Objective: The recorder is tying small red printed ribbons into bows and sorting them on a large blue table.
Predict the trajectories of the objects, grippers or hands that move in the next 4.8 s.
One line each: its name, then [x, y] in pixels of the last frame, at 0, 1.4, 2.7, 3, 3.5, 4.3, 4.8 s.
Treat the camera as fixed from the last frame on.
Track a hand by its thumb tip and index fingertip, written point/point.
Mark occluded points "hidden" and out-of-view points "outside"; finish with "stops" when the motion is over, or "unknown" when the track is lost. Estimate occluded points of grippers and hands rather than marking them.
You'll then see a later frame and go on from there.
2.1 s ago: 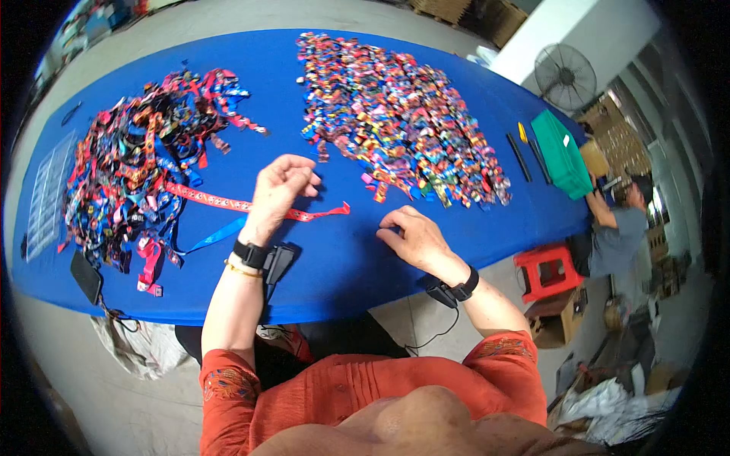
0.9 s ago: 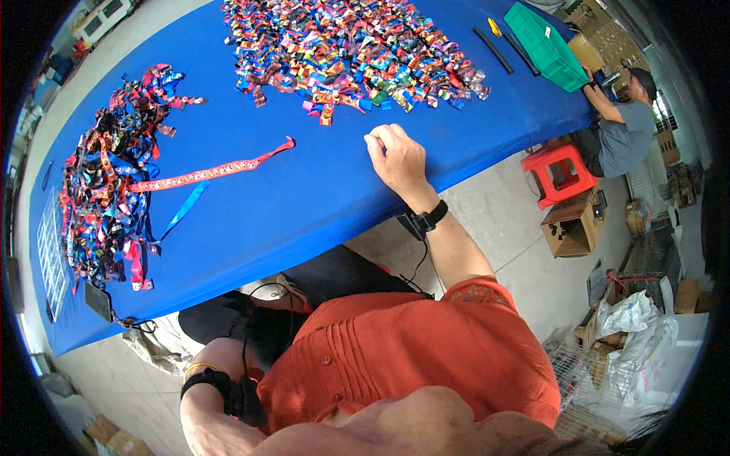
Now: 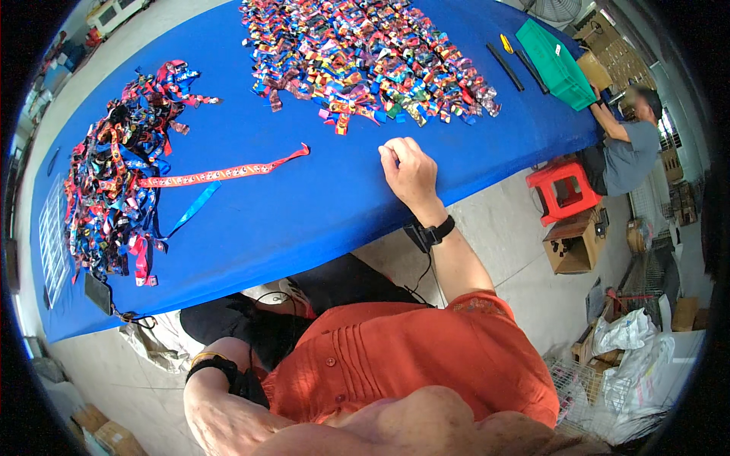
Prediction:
blue ribbon with white print: [187, 214] [187, 214] [187, 214] [187, 214] [185, 226] stops
left hand: [233, 385]/[245, 378] [281, 349]/[287, 333] [245, 241]/[247, 225] [247, 240]/[246, 222] [244, 237]/[229, 215] [187, 246]/[164, 240] [206, 228]/[172, 205]

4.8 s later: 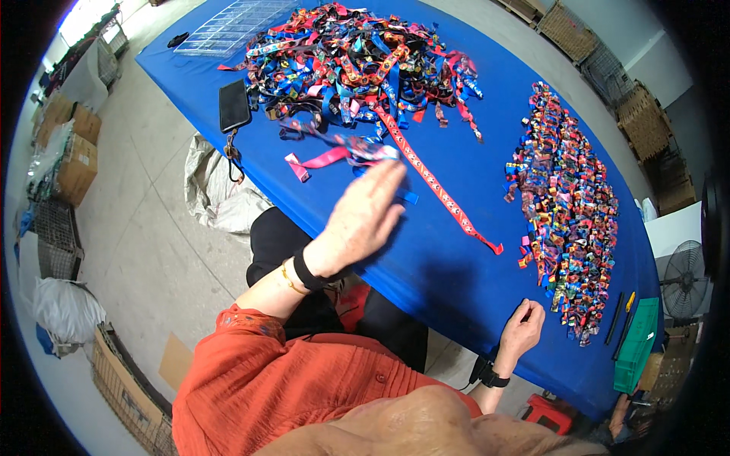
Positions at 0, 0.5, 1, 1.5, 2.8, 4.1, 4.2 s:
pink printed ribbon: [342, 153] [371, 74] [367, 78] [370, 74] [376, 120] stops
left hand: [397, 210]/[404, 166] [380, 135]/[386, 80] [378, 125]/[385, 85] [373, 115]/[381, 86] [391, 243]/[395, 199] stops

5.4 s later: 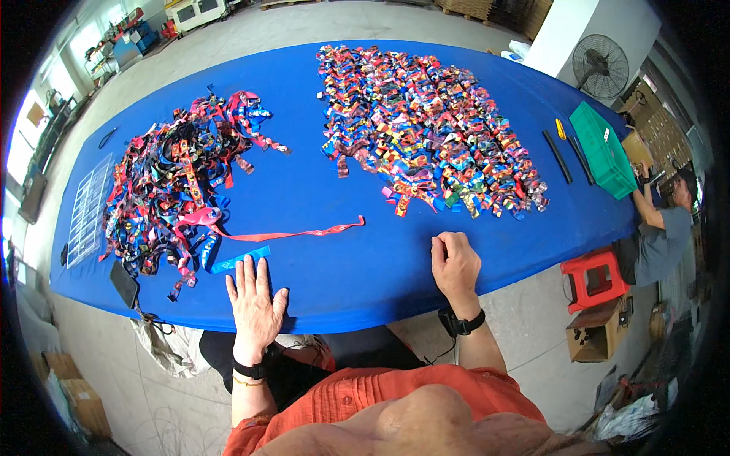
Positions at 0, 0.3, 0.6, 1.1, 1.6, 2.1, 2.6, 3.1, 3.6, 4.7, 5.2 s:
red printed ribbon: [285, 235] [285, 235] [285, 235] [285, 235] [285, 235] [285, 235] [285, 235] [285, 235] [285, 235] [285, 249] [353, 271]
left hand: [283, 292]/[259, 261] [280, 292]/[258, 262] [278, 291]/[255, 261] [274, 274]/[255, 263] [270, 279]/[254, 267] [269, 280]/[253, 269] [269, 276]/[253, 265] [274, 272]/[255, 262] [283, 270]/[262, 259] [312, 281]/[308, 257] [317, 277]/[316, 272]
right hand: [437, 238]/[442, 240] [436, 240]/[440, 241] [437, 245]/[441, 245] [473, 235]/[478, 236] [477, 239]/[480, 238] [480, 239]/[482, 240] [479, 236]/[482, 237] [480, 233]/[483, 235] [476, 234]/[478, 236] [328, 275]/[333, 271] [437, 253]/[442, 253]

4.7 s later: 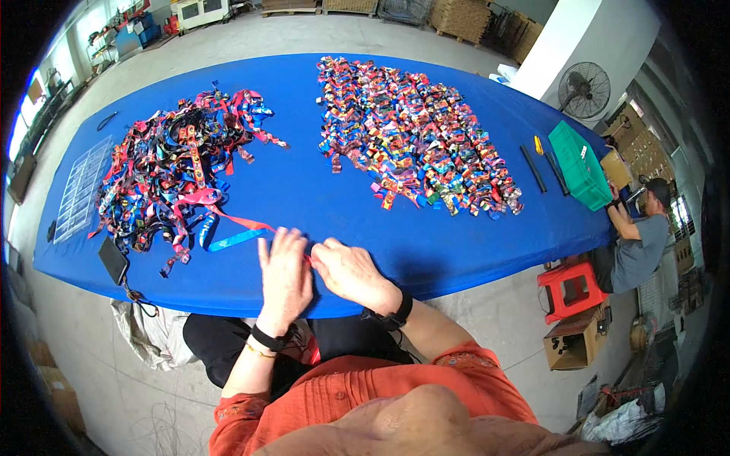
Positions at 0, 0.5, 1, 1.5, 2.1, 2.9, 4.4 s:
red printed ribbon: [279, 233] [341, 257] [368, 250] [350, 271] [313, 280] [294, 282] [300, 279]
left hand: [302, 265]/[301, 241] [307, 262]/[306, 258] [270, 256]/[268, 254] [238, 276]/[232, 275] [211, 279]/[210, 277] [200, 282]/[197, 282] [195, 281]/[189, 286]
right hand: [318, 260]/[323, 256] [419, 246]/[423, 247] [465, 245]/[470, 246] [449, 259]/[451, 257] [432, 268]/[433, 260] [420, 267]/[422, 263] [418, 266]/[423, 267]

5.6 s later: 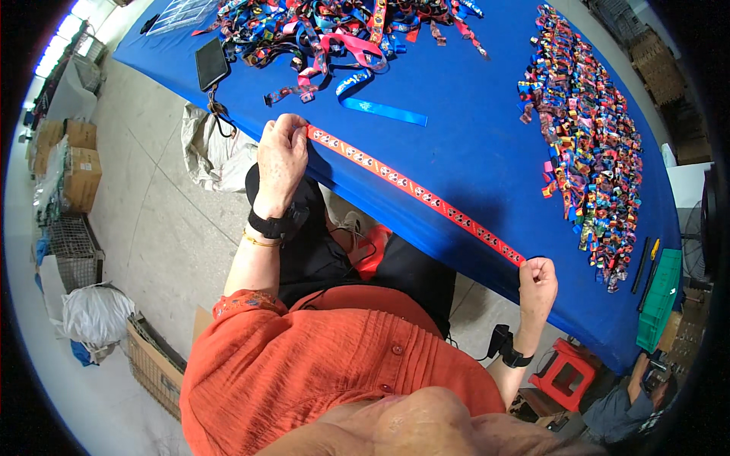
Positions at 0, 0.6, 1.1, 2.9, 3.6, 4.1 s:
left hand: [301, 129]/[301, 123] [301, 128]/[298, 125] [299, 127]/[296, 125] [355, 195]/[380, 163] [356, 195]/[380, 164] [369, 191]/[383, 166]
right hand: [525, 263]/[526, 268] [524, 263]/[526, 268] [524, 263]/[525, 268] [493, 263]/[516, 238] [449, 255]/[463, 219] [453, 236]/[461, 221]

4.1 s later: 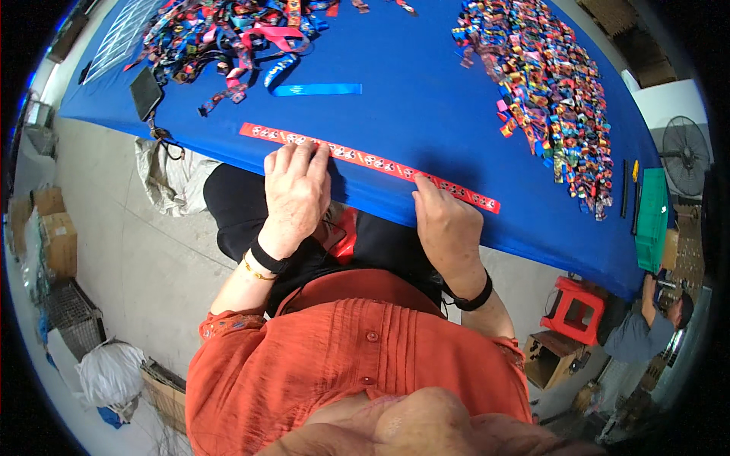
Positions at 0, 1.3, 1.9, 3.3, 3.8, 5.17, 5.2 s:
red printed ribbon: [372, 161] [376, 154] [376, 151] [398, 131] [383, 133] [403, 151] [404, 149]
left hand: [320, 173]/[327, 144] [330, 159]/[335, 145] [364, 155]/[365, 151] [399, 128]/[394, 125] [373, 115]/[373, 109] [394, 134]/[392, 133] [392, 131]/[390, 129]
right hand: [418, 197]/[422, 180] [400, 166]/[405, 157] [376, 160]/[380, 158] [407, 122]/[409, 114] [399, 181]/[404, 162] [430, 137]/[431, 121] [433, 135]/[436, 119]

